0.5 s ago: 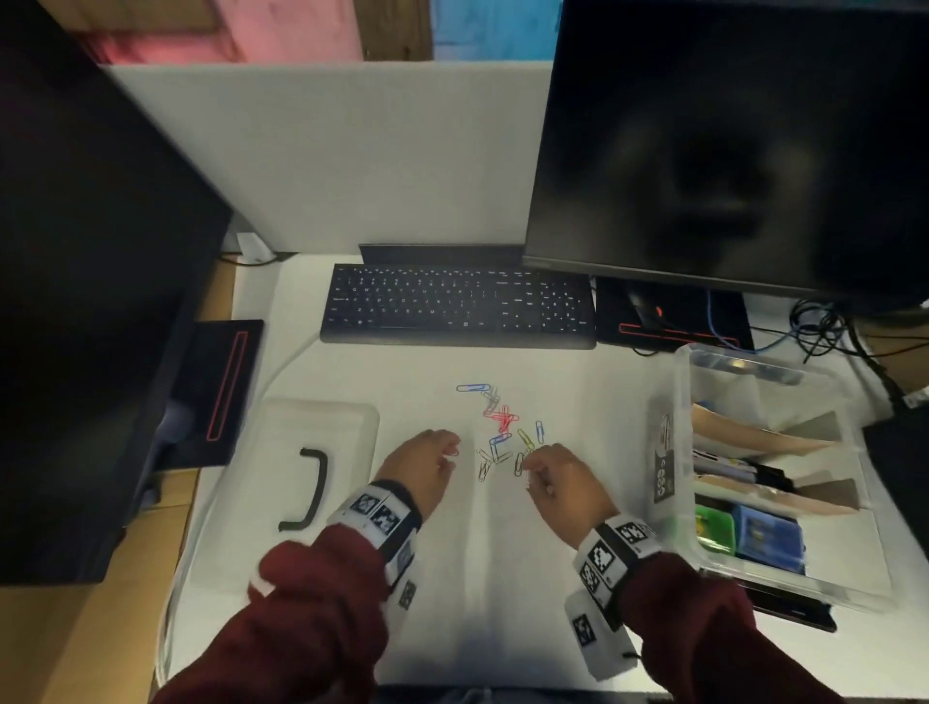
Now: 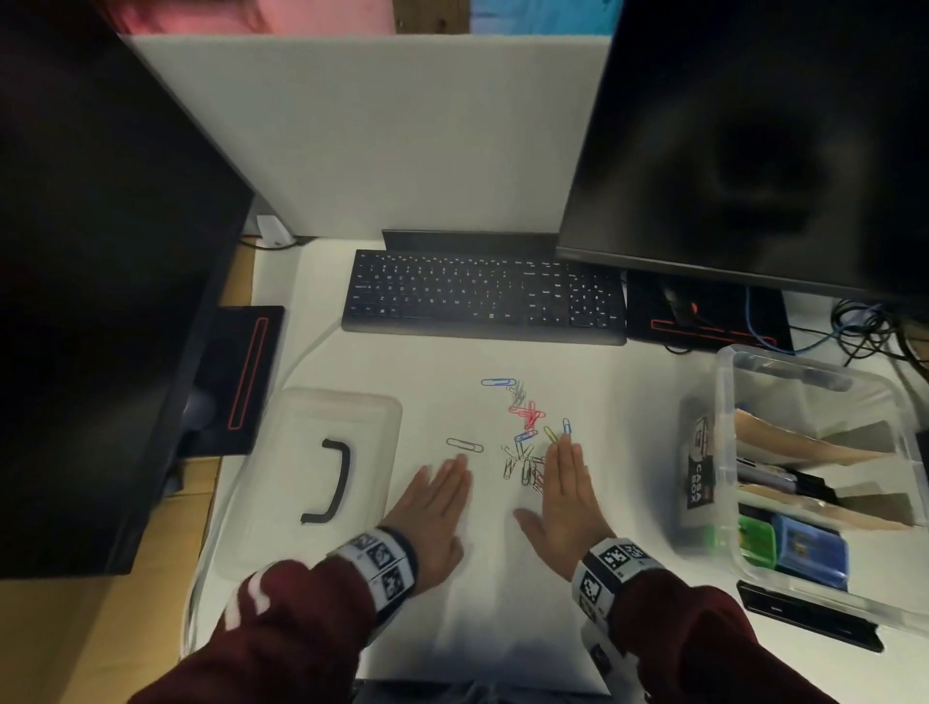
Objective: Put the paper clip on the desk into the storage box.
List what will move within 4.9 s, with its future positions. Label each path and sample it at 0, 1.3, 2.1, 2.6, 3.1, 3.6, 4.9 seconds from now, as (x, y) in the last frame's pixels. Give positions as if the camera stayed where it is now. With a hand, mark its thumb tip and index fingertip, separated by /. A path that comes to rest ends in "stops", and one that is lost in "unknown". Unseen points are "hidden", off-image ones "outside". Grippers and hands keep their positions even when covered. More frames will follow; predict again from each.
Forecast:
bunch of colored paper clips: (527, 433) (526, 473) (557, 465) (840, 388) hidden hidden hidden
small bunch of pink and mixed paper clips: hidden (510, 468) (523, 469) (533, 458) (869, 426) hidden hidden
large silver paper clip: (464, 444) (464, 444) (464, 444) (464, 444) hidden hidden (530, 449)
small dark paper clip: hidden hidden (584, 498) (584, 498) hidden hidden (545, 505)
left hand: (457, 530)/(465, 470) (510, 507)/(508, 442) (509, 465)/(512, 462) (539, 464)/(546, 459) (856, 422)/(858, 414) (877, 432)/(884, 404) (525, 457)/(524, 438)
right hand: (521, 507)/(556, 449) (529, 511)/(540, 444) (560, 469)/(552, 461) (815, 387)/(820, 378) (911, 426)/(877, 399) outside (556, 505)/(536, 485)

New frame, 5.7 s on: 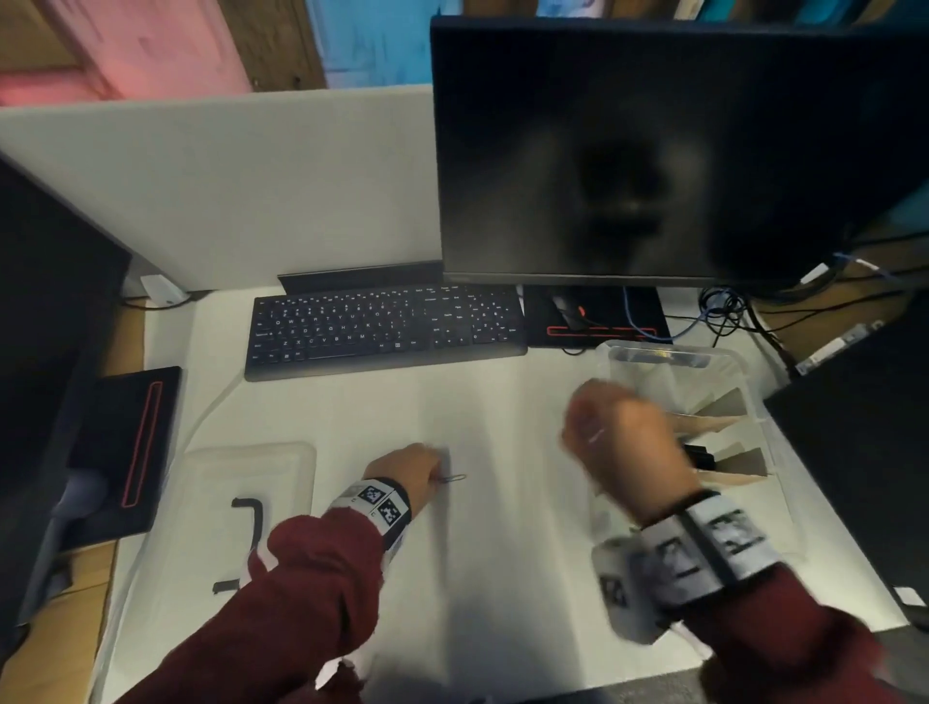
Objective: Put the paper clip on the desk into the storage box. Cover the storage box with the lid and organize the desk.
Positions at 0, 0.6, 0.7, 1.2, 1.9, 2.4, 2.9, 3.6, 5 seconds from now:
clear plastic storage box: (694, 443) (694, 443) (694, 443) (663, 461) (498, 453) (515, 444) (537, 453) (516, 454) (598, 432)
clear lid with black handle: (229, 540) (229, 540) (229, 540) (229, 540) (226, 549) (278, 534) (498, 433) (518, 438) (602, 421)
large silver paper clip: (451, 478) (653, 404) hidden hidden hidden hidden hidden hidden hidden
left hand: (436, 475)/(436, 475) (638, 403)/(634, 404) (705, 387)/(706, 387) (586, 383)/(628, 342) (290, 536)/(248, 533) (264, 520)/(247, 541) (518, 439)/(472, 424) (433, 439)/(393, 395) (498, 430)/(473, 388)
right hand: (575, 427)/(572, 426) (746, 388)/(736, 380) (763, 410)/(757, 397) (716, 513)/(757, 455) (599, 427)/(524, 361) (582, 384)/(566, 341) (632, 354)/(592, 368) (603, 402)/(603, 372) (528, 464)/(537, 403)

